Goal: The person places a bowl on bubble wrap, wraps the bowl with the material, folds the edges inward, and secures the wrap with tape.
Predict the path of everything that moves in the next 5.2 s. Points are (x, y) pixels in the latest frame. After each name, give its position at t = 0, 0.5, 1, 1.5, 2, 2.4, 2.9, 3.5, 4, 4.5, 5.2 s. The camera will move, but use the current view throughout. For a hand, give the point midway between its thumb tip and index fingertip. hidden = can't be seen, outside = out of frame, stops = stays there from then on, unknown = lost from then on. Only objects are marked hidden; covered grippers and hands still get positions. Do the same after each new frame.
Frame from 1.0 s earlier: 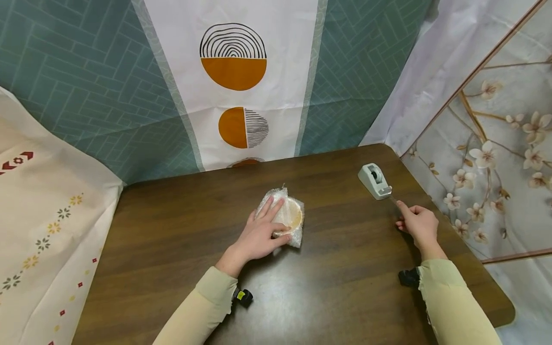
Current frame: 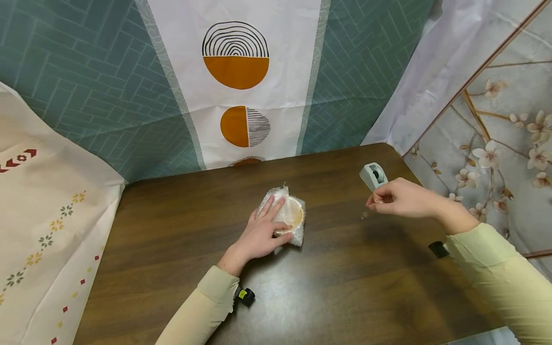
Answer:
strip of clear tape: (367, 212) (323, 208) (303, 208) (294, 211) (295, 210) (294, 210) (292, 211) (291, 210) (294, 210) stops
left hand: (289, 233) (287, 230) (285, 226) (284, 227) (285, 227) (283, 222) (283, 213) (283, 218) (288, 221) (284, 220) (283, 222)
right hand: (376, 207) (330, 209) (310, 211) (301, 204) (302, 202) (301, 205) (296, 208) (298, 209) (299, 210) (302, 205) (309, 211)

